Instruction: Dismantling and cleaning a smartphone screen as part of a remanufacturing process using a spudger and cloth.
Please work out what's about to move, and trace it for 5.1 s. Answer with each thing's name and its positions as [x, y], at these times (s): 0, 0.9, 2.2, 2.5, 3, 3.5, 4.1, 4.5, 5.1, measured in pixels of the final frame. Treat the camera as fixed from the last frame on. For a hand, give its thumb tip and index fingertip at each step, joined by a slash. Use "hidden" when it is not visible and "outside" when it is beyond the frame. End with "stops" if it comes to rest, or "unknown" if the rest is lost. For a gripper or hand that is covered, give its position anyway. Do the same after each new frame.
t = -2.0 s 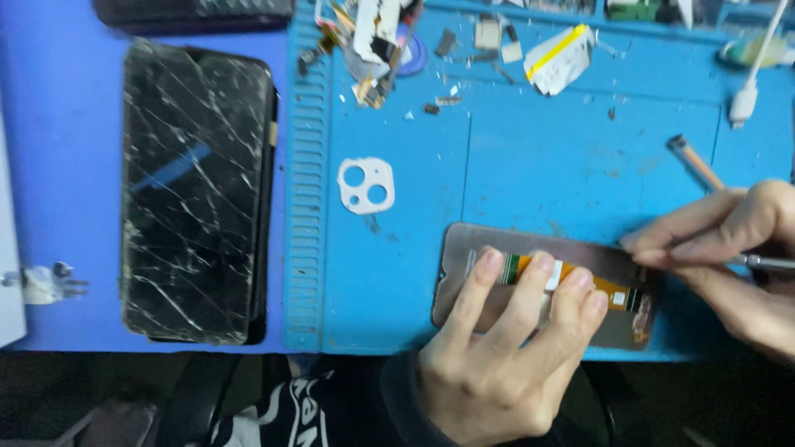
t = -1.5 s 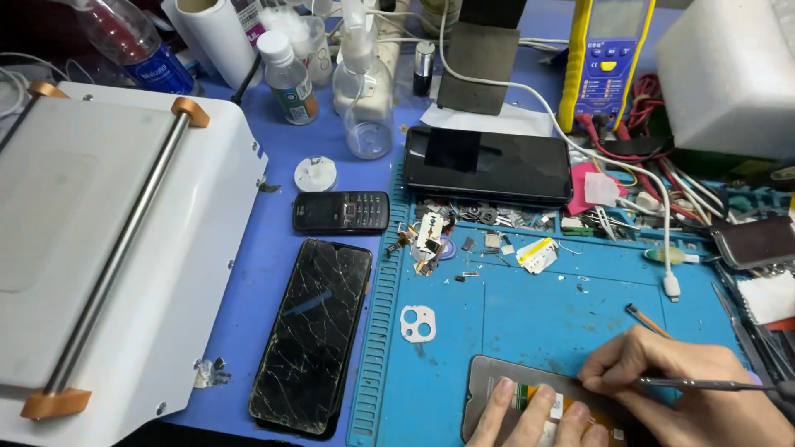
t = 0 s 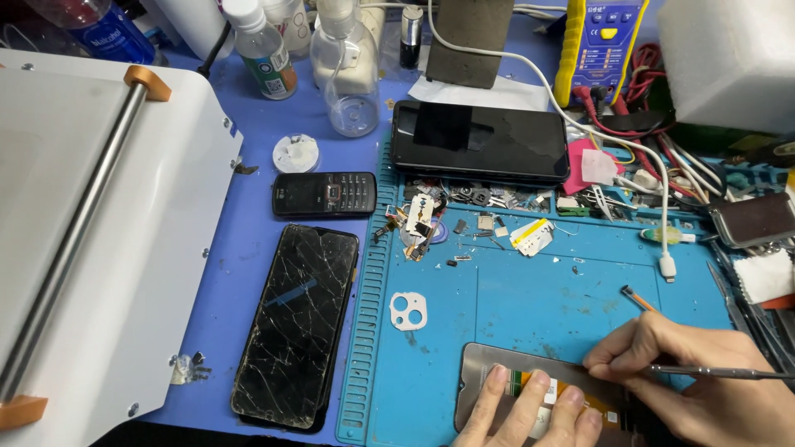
phone display panel with orange flex cable: [547, 396] [538, 412] [544, 436] [544, 437] [545, 438] [546, 439] [545, 438] [550, 441] [563, 436]
thin metal spudger with blade tip: [696, 371] [678, 391] [705, 425] [704, 426] [700, 425] [714, 426] [689, 418] [714, 430] [718, 426]
left hand: [565, 427]/[582, 407] [557, 437]/[570, 412] outside/[555, 430] outside/[558, 432] outside/[559, 432] outside/[559, 432] outside/[558, 433] outside/[567, 437] outside/[581, 438]
right hand: [615, 380]/[631, 373] [622, 379]/[639, 366] [645, 421]/[637, 427] [640, 421]/[637, 428] [647, 427]/[637, 429] [654, 427]/[646, 434] [641, 424]/[632, 424] [661, 429]/[645, 431] [661, 428]/[647, 427]

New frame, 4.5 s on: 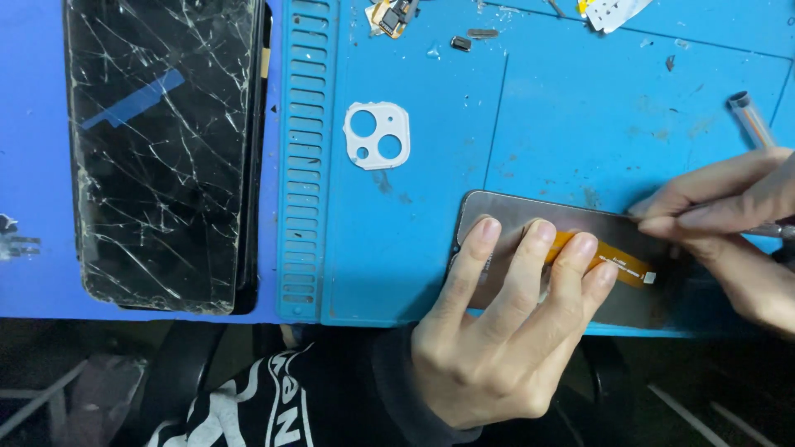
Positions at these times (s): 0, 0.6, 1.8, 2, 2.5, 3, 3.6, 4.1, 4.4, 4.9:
phone display panel with orange flex cable: [568, 260] [587, 252] [580, 255] [580, 255] [578, 254] [579, 255] [584, 257] [592, 256] stops
thin metal spudger with blade tip: [755, 228] [768, 225] [745, 224] [754, 222] [754, 233] [759, 230] [745, 232] [787, 204] [788, 214] [776, 229]
left hand: [575, 285]/[600, 257] [598, 302]/[619, 257] [603, 292]/[604, 253] [603, 290]/[604, 251] [600, 294]/[608, 253] [599, 298]/[611, 255] [605, 300]/[615, 257] [603, 304]/[624, 263] [599, 310]/[623, 264] [605, 304]/[625, 270]
right hand: [673, 222]/[653, 225] [676, 222]/[661, 221] [660, 217]/[642, 215] [669, 217]/[653, 219] [666, 218]/[642, 223] [670, 219]/[652, 221] [663, 223]/[653, 225] [704, 195]/[698, 227] [698, 217]/[725, 246] [713, 213]/[712, 182]

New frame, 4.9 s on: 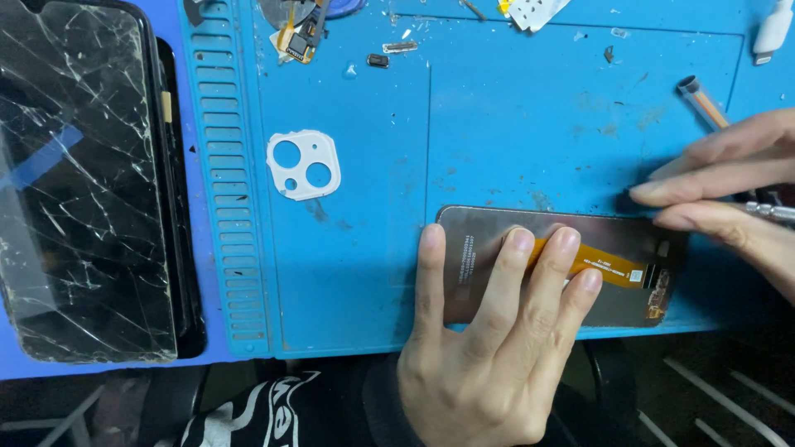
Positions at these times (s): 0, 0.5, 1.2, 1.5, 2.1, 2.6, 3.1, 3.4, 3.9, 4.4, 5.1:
thin metal spudger with blade tip: [755, 209] [756, 204] [741, 240] [730, 235] [744, 228] [744, 233] [753, 230] [746, 222] [754, 223] [745, 227] [750, 222]
right hand: [691, 197]/[687, 165] [707, 208]/[681, 205] [652, 218]/[642, 221] [645, 215]/[634, 223] [652, 214]/[635, 226] [635, 217]/[632, 223] [660, 217]/[640, 229] [645, 219]/[645, 222] [658, 212]/[648, 216] [646, 219]/[638, 221] [649, 219]/[638, 225]

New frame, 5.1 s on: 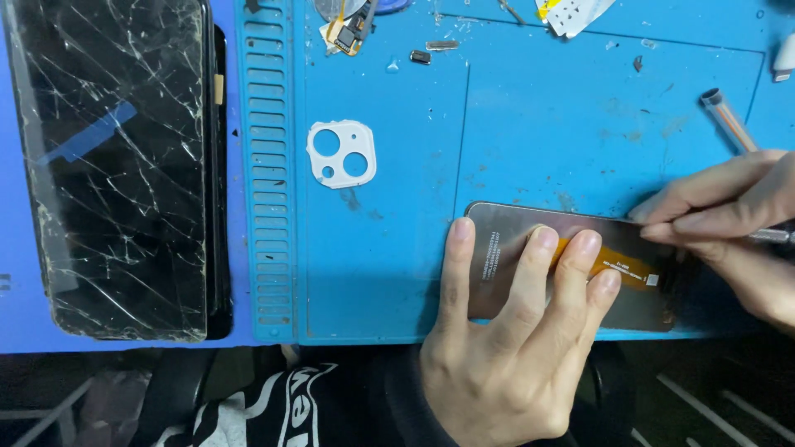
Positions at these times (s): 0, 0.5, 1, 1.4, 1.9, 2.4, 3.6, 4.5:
thin metal spudger with blade tip: [758, 233] [760, 244] [762, 235] [749, 237] [760, 233] [760, 234] [724, 229] [752, 224]
right hand: [658, 227]/[647, 232] [661, 231]/[647, 238] [660, 228]/[650, 231] [650, 230]/[642, 235] [655, 229]/[652, 235] [664, 235]/[662, 238] [627, 225]/[648, 221] [652, 228]/[642, 226]

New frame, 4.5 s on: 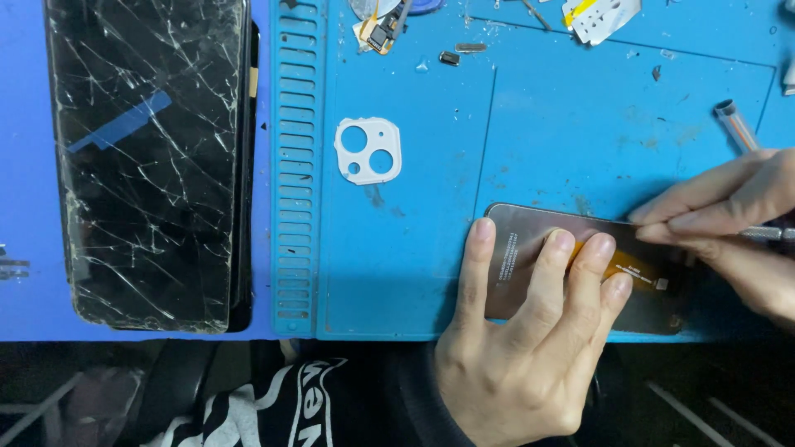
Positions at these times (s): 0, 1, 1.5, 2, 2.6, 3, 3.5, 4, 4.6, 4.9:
thin metal spudger with blade tip: [753, 232] [746, 234] [712, 225] [713, 227] [740, 212] [749, 231] [737, 246] [746, 243] [746, 235] [744, 227]
left hand: [604, 311]/[611, 279] [603, 308]/[605, 278] [606, 317]/[610, 275] [603, 316]/[602, 277] [597, 314]/[603, 278] [602, 313]/[616, 281] [569, 309]/[574, 286] [551, 321]/[567, 279] stops
right hand: [656, 233]/[647, 232] [645, 228]/[660, 221] [619, 225]/[659, 216] [629, 230]/[630, 228] [648, 218]/[654, 220] [660, 216]/[664, 216] [646, 240]/[650, 236] [665, 245]/[665, 246] [633, 236]/[630, 237] [656, 235]/[667, 241]

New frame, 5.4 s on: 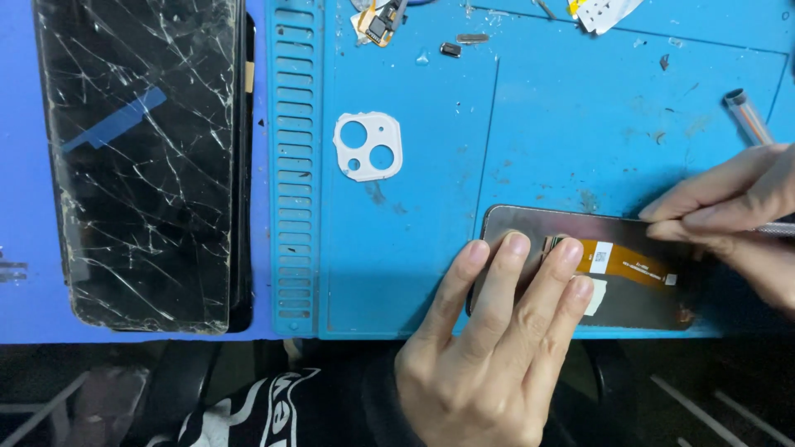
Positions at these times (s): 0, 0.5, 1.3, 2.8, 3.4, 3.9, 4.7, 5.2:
phone display panel with orange flex cable: [588, 268] [588, 267] [586, 267] [635, 273] [622, 268] [621, 272] [618, 269] [625, 274]
thin metal spudger with blade tip: [763, 227] [723, 221] [712, 219] [769, 193] [752, 243] [752, 240] [753, 217] [763, 221]
left hand: [562, 311]/[578, 267] [563, 311]/[577, 267] [568, 304]/[570, 268] [591, 312]/[614, 266] [584, 305]/[606, 257] [571, 305]/[593, 260] [572, 314]/[594, 256] [575, 315]/[595, 259]
right hand: [665, 230]/[665, 231] [624, 218]/[638, 221] [610, 217]/[627, 212] [703, 186]/[697, 185] [659, 217]/[649, 222] [658, 220]/[655, 228] [658, 216]/[647, 221] [657, 216]/[645, 227]

